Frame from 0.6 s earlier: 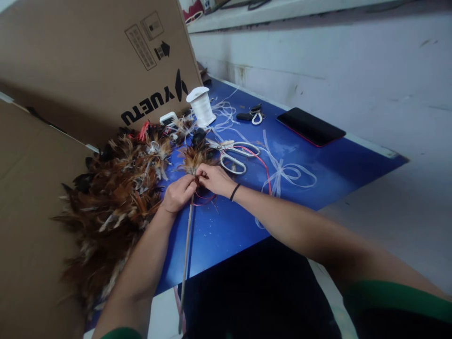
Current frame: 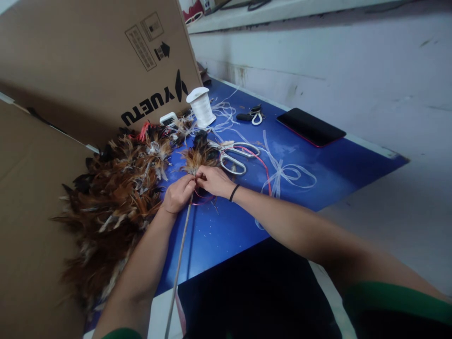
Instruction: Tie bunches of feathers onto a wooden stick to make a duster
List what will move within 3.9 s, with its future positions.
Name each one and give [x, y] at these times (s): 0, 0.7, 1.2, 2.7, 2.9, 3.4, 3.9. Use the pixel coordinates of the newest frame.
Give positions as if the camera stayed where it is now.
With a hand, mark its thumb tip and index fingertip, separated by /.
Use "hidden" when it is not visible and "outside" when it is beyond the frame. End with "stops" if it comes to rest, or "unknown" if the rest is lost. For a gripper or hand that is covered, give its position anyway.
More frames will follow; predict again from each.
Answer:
red string: [256, 156] [256, 157] [255, 155] [243, 156] stops
left hand: [193, 187]/[197, 184] [192, 188]/[197, 184] [192, 186]/[194, 182] [183, 174]/[182, 178] [186, 176]/[184, 178] [196, 182]/[194, 183] [196, 183]/[201, 182]
right hand: [198, 181]/[197, 180] [200, 175]/[195, 174] [199, 174]/[196, 177] [203, 174]/[205, 177] [205, 174]/[206, 177] [200, 178]/[206, 181] [194, 184]/[202, 187]

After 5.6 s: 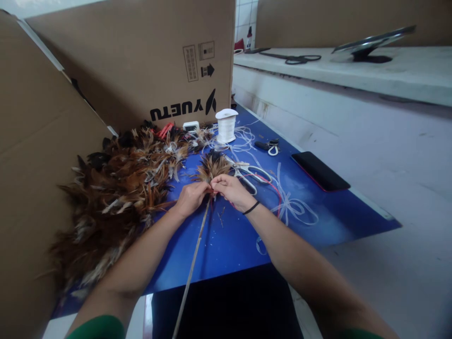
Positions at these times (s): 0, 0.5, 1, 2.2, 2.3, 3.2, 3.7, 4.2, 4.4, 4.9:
left hand: [209, 191]/[211, 191] [211, 191]/[211, 191] [209, 187]/[207, 188] [212, 187]/[207, 188] [211, 187]/[206, 188] [212, 187]/[206, 187] [212, 188]/[203, 185] [212, 193]/[212, 188] stops
right hand: [213, 186]/[213, 184] [216, 187]/[209, 187] [215, 189]/[210, 189] [213, 190]/[213, 193] [214, 190]/[213, 192] [212, 190]/[210, 191] [213, 190]/[211, 193] [214, 191]/[212, 194] [215, 191]/[213, 196] [214, 189]/[211, 192]

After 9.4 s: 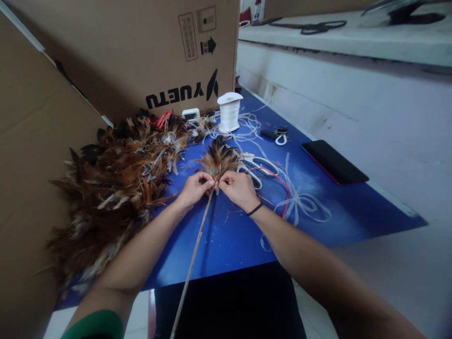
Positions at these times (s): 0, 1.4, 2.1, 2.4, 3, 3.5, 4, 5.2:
wooden stick with feather bunch: [213, 191] [212, 191] [212, 190] [211, 190] [212, 190] [212, 191] [212, 191] [195, 180]
left hand: [218, 182]/[212, 182] [215, 176]/[211, 180] [212, 174]/[205, 176] [215, 180]/[212, 181] [213, 181]/[211, 182] [212, 181]/[211, 183] [211, 182]/[210, 183] [203, 170]/[197, 168]
right hand: [221, 182]/[220, 185] [221, 183]/[220, 185] [221, 182]/[221, 185] [220, 182]/[220, 185] [221, 182]/[222, 185] [222, 182]/[223, 185] [224, 181]/[224, 185] [217, 177]/[213, 174]

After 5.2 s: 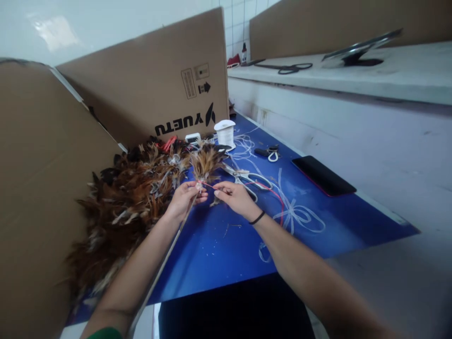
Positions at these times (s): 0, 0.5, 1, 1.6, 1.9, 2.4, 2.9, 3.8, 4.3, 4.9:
wooden stick with feather bunch: [196, 196] [179, 193] [179, 179] [180, 178] [176, 176] [170, 176] [169, 175] [172, 175] [174, 175] [178, 177]
red string: [258, 184] [222, 193] [219, 177] [238, 164] [236, 181] [255, 186] stops
large white-handled scissors: [246, 179] [246, 179] [246, 179] [246, 179] [246, 179] [239, 185] [250, 199] [186, 215] [185, 206] [181, 207]
left hand: [203, 187]/[198, 185] [181, 178]/[181, 180] [180, 166]/[182, 169] [182, 163]/[181, 165] [180, 160]/[178, 163] [169, 157]/[167, 160] [167, 157]/[166, 160] unknown
right hand: [215, 192]/[213, 190] [218, 191]/[216, 191] [238, 177]/[235, 176] [250, 164]/[247, 164] [263, 176]/[259, 176] [248, 194]/[248, 179] [280, 203]/[267, 185] [203, 196]/[197, 207] [194, 193]/[194, 200] [191, 204]/[195, 197]

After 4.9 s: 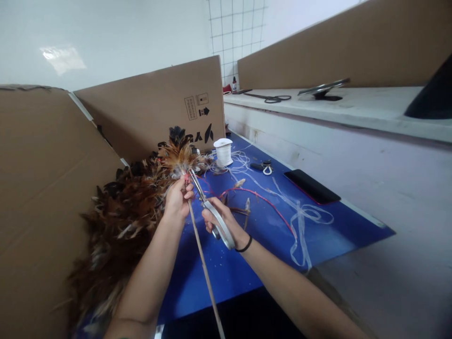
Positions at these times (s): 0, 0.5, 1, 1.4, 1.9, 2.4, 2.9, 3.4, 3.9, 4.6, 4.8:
wooden stick with feather bunch: [187, 189] [194, 192] [195, 192] [193, 191] [189, 191] [193, 188] [198, 185] [192, 188] [189, 192] [182, 185] [177, 186]
large white-handled scissors: [210, 209] [216, 209] [217, 210] [216, 208] [243, 196] [257, 193] [262, 196] stops
left hand: [187, 176]/[187, 177] [193, 178]/[193, 181] [194, 180]/[195, 182] [192, 179]/[192, 182] [187, 180]/[187, 180] [193, 181]/[189, 178] [198, 181]/[191, 179] [178, 176]/[188, 180] [183, 176]/[187, 181] [190, 193]/[192, 195] [184, 194]/[186, 196]
right hand: [202, 213]/[204, 208] [203, 210]/[209, 207] [205, 208]/[210, 210] [209, 205]/[211, 209] [237, 202]/[244, 192] [253, 194]/[259, 183] [242, 195]/[242, 191] [203, 219]/[201, 223] [199, 224]/[198, 229] [211, 231]/[207, 229] [247, 252]/[236, 238]

